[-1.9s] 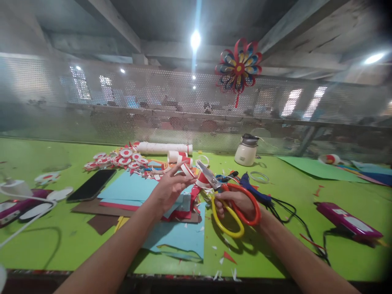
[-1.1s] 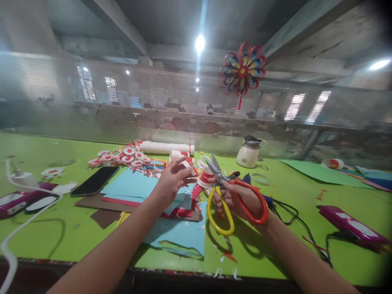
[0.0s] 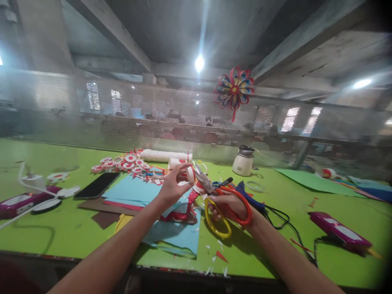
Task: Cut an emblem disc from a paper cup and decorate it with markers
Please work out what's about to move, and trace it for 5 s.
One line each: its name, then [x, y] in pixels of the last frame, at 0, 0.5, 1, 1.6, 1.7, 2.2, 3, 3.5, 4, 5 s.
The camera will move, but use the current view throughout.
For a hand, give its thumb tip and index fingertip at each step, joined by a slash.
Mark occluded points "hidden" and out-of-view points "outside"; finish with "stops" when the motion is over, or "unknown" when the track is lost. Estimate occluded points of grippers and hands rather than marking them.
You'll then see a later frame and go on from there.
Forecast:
white cup-base disc: [190, 175] [184, 174] [184, 173] [182, 172] stops
left hand: [196, 184]/[192, 166] [184, 173]/[185, 169] [182, 170]/[183, 170] [179, 169]/[180, 170] [181, 169]/[181, 170] [185, 173]/[180, 166] [187, 173]/[183, 163] [188, 175]/[185, 161] [184, 170]/[182, 161] [189, 176]/[183, 162]
right hand: [210, 197]/[207, 197] [213, 194]/[211, 192] [212, 190]/[204, 189] [211, 195]/[209, 196] [211, 195]/[208, 197] [208, 196]/[206, 188] [201, 199]/[201, 193] [200, 201]/[203, 193] [203, 200]/[204, 194] [206, 197]/[204, 192]

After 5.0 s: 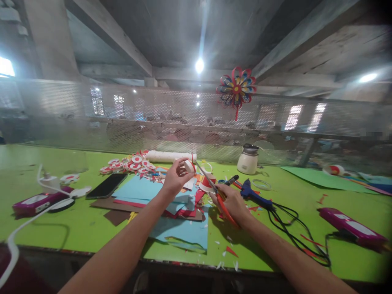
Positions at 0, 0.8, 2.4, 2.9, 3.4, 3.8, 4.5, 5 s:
red and yellow scissors: [216, 190] [213, 195] hidden [220, 194] stops
white cup-base disc: [189, 167] [188, 172] [193, 184] [161, 182] [153, 189] stops
left hand: [196, 174]/[189, 160] [196, 177]/[189, 166] [196, 189]/[196, 180] [162, 188]/[166, 180] [157, 187]/[158, 182] [157, 182]/[157, 179] [148, 170]/[149, 169] [181, 190]/[184, 190]

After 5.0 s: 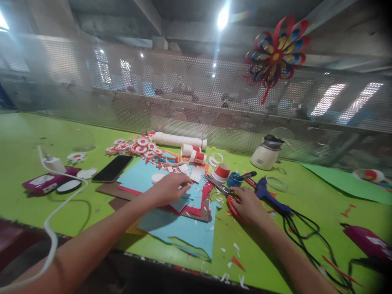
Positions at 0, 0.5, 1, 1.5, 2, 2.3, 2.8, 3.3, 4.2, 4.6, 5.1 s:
red and yellow scissors: [229, 193] [229, 192] [228, 193] [230, 195] [234, 187] [240, 183] [253, 183] [265, 181] [238, 200] stops
right hand: [232, 198]/[230, 190] [232, 198]/[230, 190] [231, 199]/[229, 191] [233, 201]/[231, 191] [237, 198]/[238, 181] [243, 195]/[246, 178] [257, 191]/[256, 176] [257, 188]/[256, 174] [240, 204]/[238, 196] stops

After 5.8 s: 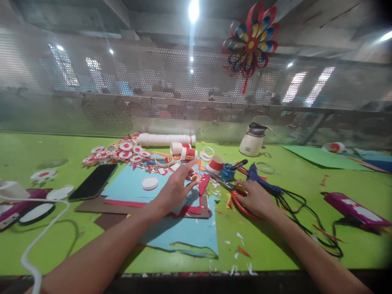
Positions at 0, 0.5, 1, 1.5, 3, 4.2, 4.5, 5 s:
red and yellow scissors: [233, 187] [233, 187] [233, 188] [233, 189] [244, 189] [240, 203] stops
red and gold emblem cutout: [194, 177] [195, 181] [187, 182] [188, 183] [206, 164] [208, 169] stops
left hand: [196, 181]/[198, 161] [195, 182]/[199, 165] [188, 184]/[193, 170] [184, 185]/[193, 172] [211, 170]/[202, 168] [210, 170]/[207, 177] [212, 169]/[207, 178] [214, 174]/[212, 172]
right hand: [237, 193]/[235, 185] [236, 193]/[234, 186] [237, 194]/[235, 186] [237, 194]/[235, 187] [240, 197]/[232, 188] [245, 216]/[224, 202] [247, 213]/[225, 206] [242, 209]/[227, 211]

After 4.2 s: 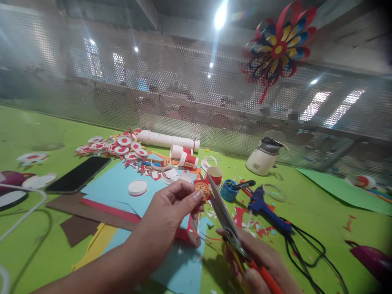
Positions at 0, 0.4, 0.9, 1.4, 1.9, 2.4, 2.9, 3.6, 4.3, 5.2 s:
red and yellow scissors: [238, 247] [239, 249] [239, 247] [236, 243] [256, 215] [255, 215] [260, 213] [250, 211] [251, 214] [249, 210]
red and gold emblem cutout: [202, 190] [202, 192] [202, 190] [198, 191] [179, 181] hidden hidden [181, 194] stops
red paper cup with gold emblem: [189, 161] [189, 161] [189, 161] [189, 161] [189, 161] [189, 161] [189, 161] [189, 161] [207, 160] [191, 164]
left hand: [204, 193]/[200, 200] [207, 192]/[199, 202] [209, 199]/[207, 194] [204, 202]/[208, 193] [180, 178]/[182, 173] [186, 176]/[189, 175] [204, 188]/[199, 188] [187, 150]/[183, 147] [200, 165]/[197, 147] [191, 160]/[191, 159]
right hand: [242, 274]/[217, 236] [246, 271]/[216, 242] [239, 259]/[218, 249] [238, 251]/[221, 249] [255, 221]/[242, 219] [252, 217]/[240, 220] [253, 218]/[246, 206] [244, 218]/[239, 207] stops

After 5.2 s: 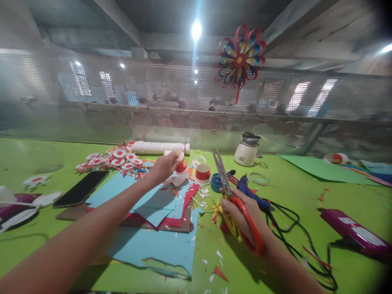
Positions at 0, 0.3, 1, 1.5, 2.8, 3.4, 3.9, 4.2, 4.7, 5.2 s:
red and yellow scissors: [228, 193] [228, 192] [230, 192] [237, 189] [220, 183] [196, 214] [200, 213] [202, 210] stops
red paper cup with gold emblem: [181, 165] [184, 160] [194, 171] [206, 186] [192, 182] [166, 160] [175, 162] [182, 163] [183, 167] [182, 168]
left hand: [180, 162]/[180, 161] [183, 152]/[181, 149] [201, 175]/[200, 179] [184, 195]/[194, 195] [188, 180]/[188, 184] [165, 165]/[163, 168] unknown
right hand: [221, 200]/[219, 192] [224, 198]/[220, 193] [223, 198]/[220, 192] [228, 189]/[224, 185] [207, 189]/[208, 176] [199, 205]/[186, 224] [201, 206]/[189, 219] [203, 208]/[191, 214] [202, 209]/[193, 213] [202, 207]/[194, 212]

